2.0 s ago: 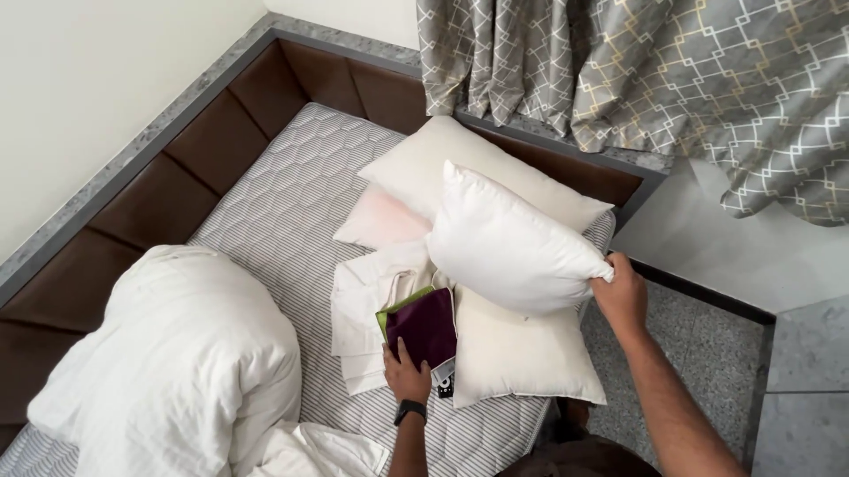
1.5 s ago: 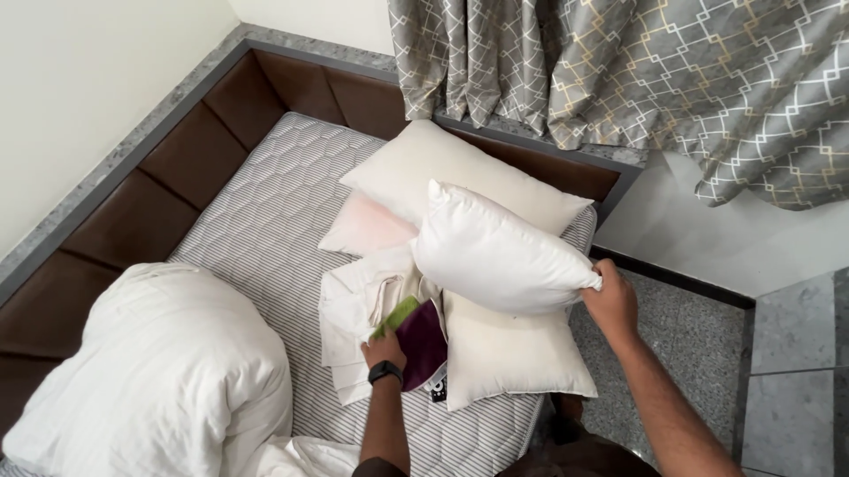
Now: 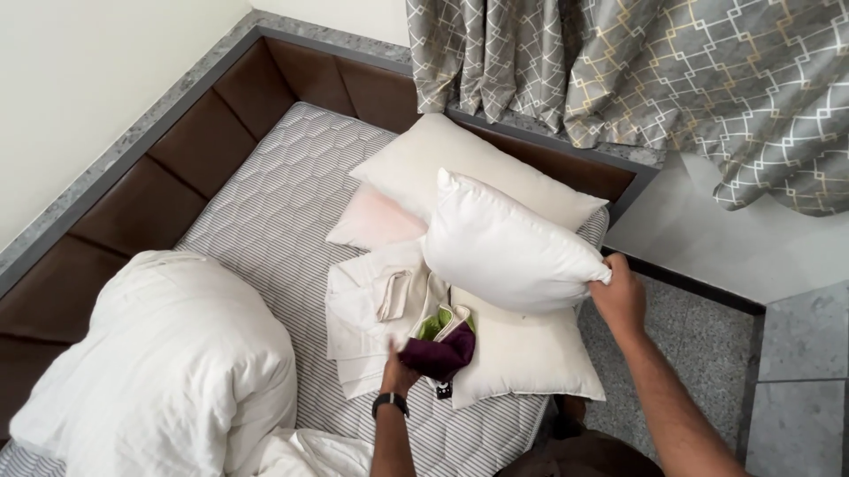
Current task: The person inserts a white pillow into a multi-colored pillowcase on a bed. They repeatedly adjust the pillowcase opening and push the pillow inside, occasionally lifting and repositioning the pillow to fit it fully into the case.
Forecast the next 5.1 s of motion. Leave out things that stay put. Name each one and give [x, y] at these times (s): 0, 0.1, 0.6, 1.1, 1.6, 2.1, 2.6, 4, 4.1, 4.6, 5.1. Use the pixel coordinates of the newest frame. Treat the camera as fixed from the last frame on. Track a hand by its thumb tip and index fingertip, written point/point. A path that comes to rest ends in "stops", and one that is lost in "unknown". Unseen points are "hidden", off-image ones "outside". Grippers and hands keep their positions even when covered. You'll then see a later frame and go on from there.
white square pillow: [509, 246] [508, 246] [508, 246] [505, 245] [505, 252] [504, 247] [505, 249] [504, 251] [504, 251] [481, 237] [419, 305]
purple, green and cream pillowcase: [440, 347] [449, 346] [440, 326] [483, 350] [481, 354] [442, 382] [449, 377] [463, 364] [462, 363] [467, 365] [478, 388]
left hand: [379, 341]/[415, 341] [420, 332]/[430, 347] [433, 343]/[435, 334] [464, 350]/[456, 339] [471, 341]/[466, 342] [390, 415]/[388, 424] [460, 368]/[440, 362] [459, 353]/[451, 345] [459, 350]/[452, 351] [460, 320]/[459, 327] [448, 317]/[450, 310]
right hand: [590, 274]/[604, 266] [586, 273]/[600, 265] [585, 272]/[599, 264] [583, 273]/[597, 264] [584, 281]/[598, 272] [582, 274]/[595, 267] [584, 275]/[598, 267] [585, 276]/[598, 267] [587, 274]/[600, 264] [573, 251]/[574, 201] [476, 347]/[457, 296]

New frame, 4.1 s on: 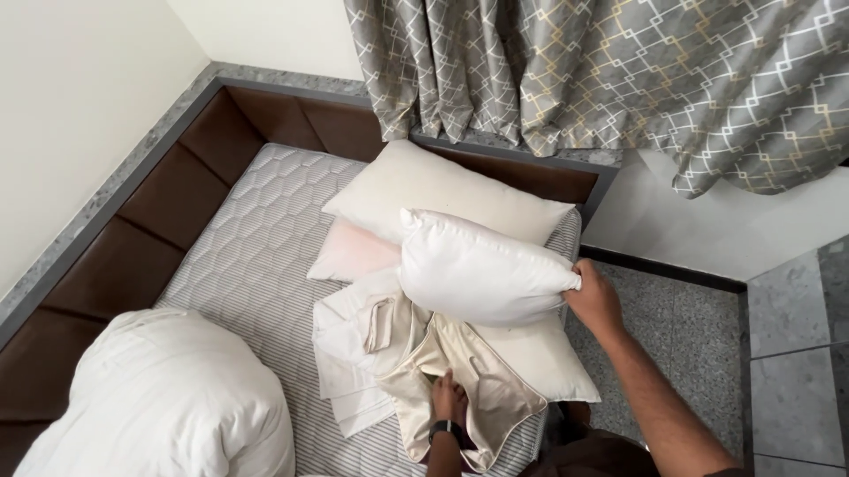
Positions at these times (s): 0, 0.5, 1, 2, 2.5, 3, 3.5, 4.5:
white square pillow: [482, 270] [454, 263] [403, 335] [501, 184] [514, 261] [510, 294] [507, 301] [518, 313]
purple, green and cream pillowcase: [458, 384] [462, 387] [474, 411] [442, 332] [418, 335] [411, 336] [411, 356] [411, 350]
left hand: [453, 371]/[446, 374] [449, 342]/[450, 348] [436, 341]/[438, 333] [451, 310]/[433, 294] [459, 351]/[447, 341] [425, 398]/[407, 376] [390, 421]/[384, 420] [431, 358]/[424, 333]
right hand: [565, 285]/[577, 274] [546, 266]/[540, 218] [465, 371]/[440, 321] [579, 214]/[581, 219] [604, 258]/[601, 274] [578, 277]/[576, 280] [544, 284]/[590, 257] [457, 272]/[464, 261]

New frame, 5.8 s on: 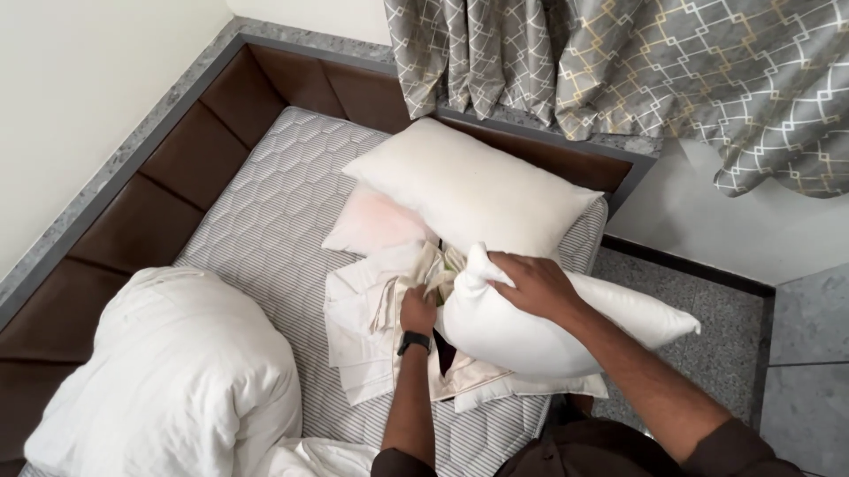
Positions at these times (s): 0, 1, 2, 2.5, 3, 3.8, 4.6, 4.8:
white square pillow: [550, 325] [556, 333] [556, 331] [506, 324] [502, 330] stops
purple, green and cream pillowcase: [435, 325] [445, 302] [481, 285] [478, 270] [459, 284] [466, 280] [473, 279] [474, 280]
left hand: [433, 293]/[426, 286] [491, 294]/[491, 280] [451, 341]/[443, 335] [429, 329]/[422, 312] [415, 331]/[403, 332] [406, 321]/[396, 311] [434, 328]/[436, 315] [435, 333]/[437, 327]
right hand: [492, 285]/[490, 258] [498, 294]/[507, 272] [543, 261]/[541, 261] [558, 262]/[556, 250] [537, 275]/[536, 274] [544, 290]/[544, 285] [546, 291]/[545, 277] [548, 298]/[538, 280]

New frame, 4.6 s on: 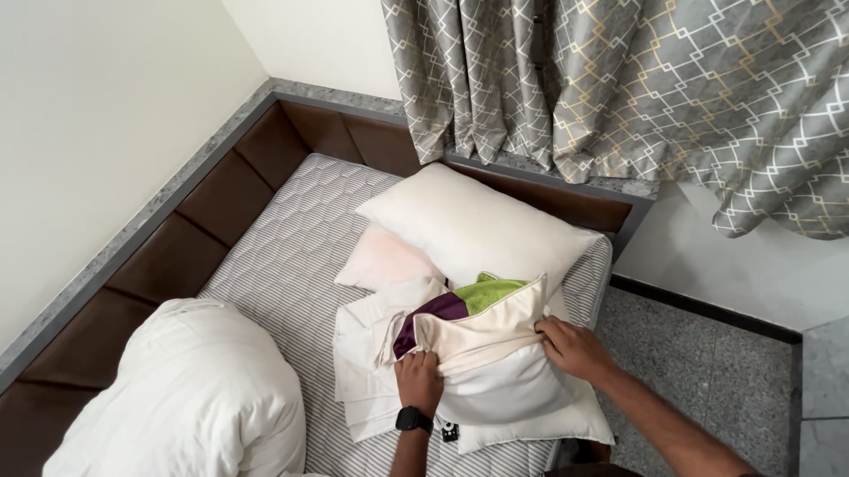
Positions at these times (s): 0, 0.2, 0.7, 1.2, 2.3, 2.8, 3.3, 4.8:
white square pillow: [499, 383] [499, 383] [490, 386] [482, 378] [480, 383] [489, 387] [494, 378] [503, 384]
purple, green and cream pillowcase: [474, 325] [474, 326] [478, 327] [471, 322] [465, 331] [477, 336] [485, 329] [484, 340]
left hand: [435, 372]/[437, 359] [436, 378]/[438, 371] [435, 361]/[418, 347] [380, 335]/[382, 326] [425, 345]/[416, 337] [424, 377]/[422, 376] [401, 353]/[414, 339] [425, 363]/[434, 362]
right hand: [544, 340]/[543, 326] [546, 347]/[536, 329] [538, 349]/[544, 345] [549, 354]/[551, 344] [526, 373]/[534, 366] [547, 356]/[554, 347] [554, 335]/[566, 313] [557, 332]/[551, 322]

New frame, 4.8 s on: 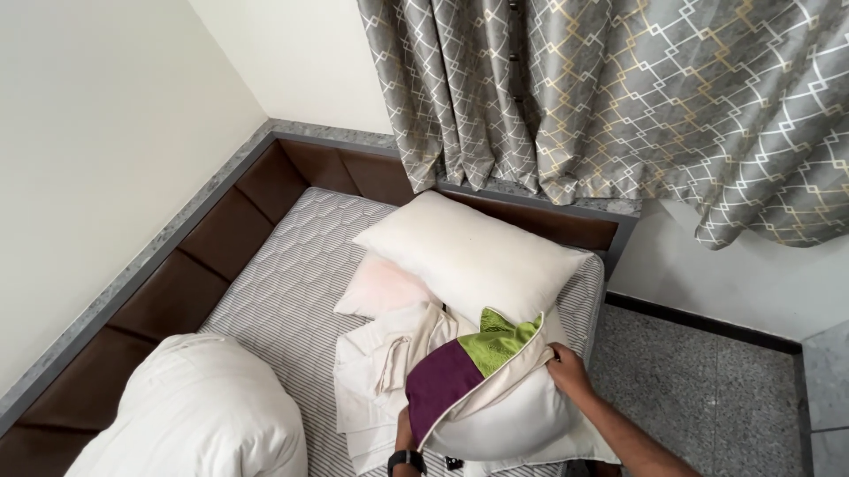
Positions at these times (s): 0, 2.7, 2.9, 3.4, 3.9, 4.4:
white square pillow: [499, 413] outside outside outside outside outside
purple, green and cream pillowcase: [478, 368] outside outside outside outside outside
left hand: [420, 395]/[429, 394] outside unknown
right hand: [549, 358]/[543, 347] [522, 452]/[515, 439] [519, 476]/[514, 459] outside outside outside

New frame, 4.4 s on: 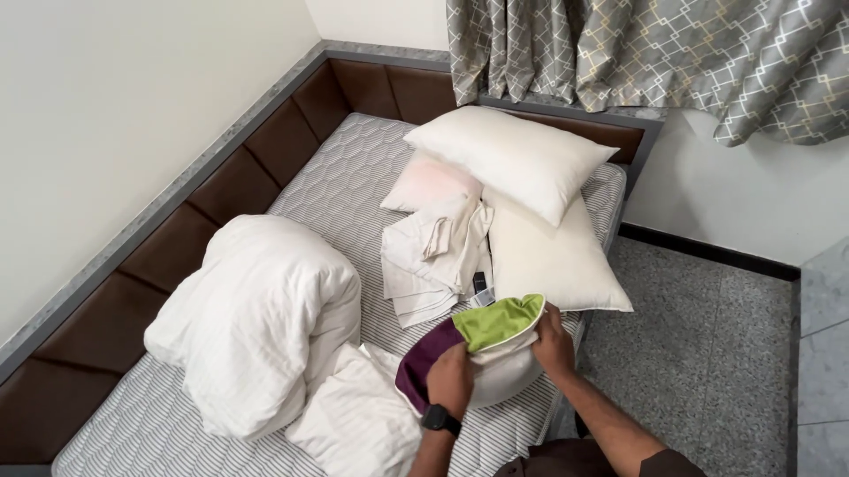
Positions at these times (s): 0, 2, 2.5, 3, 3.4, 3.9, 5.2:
white square pillow: [495, 379] hidden [494, 365] [494, 368] [498, 356] [508, 357] [451, 362]
purple, green and cream pillowcase: [471, 344] [464, 350] [475, 348] [465, 331] [446, 310] [438, 333] [420, 323]
right hand: [534, 324]/[544, 304] [523, 366]/[516, 359] [522, 353]/[515, 337] [522, 336]/[515, 329] [479, 322]/[482, 319] [474, 357]/[471, 347] [479, 385]/[458, 349]

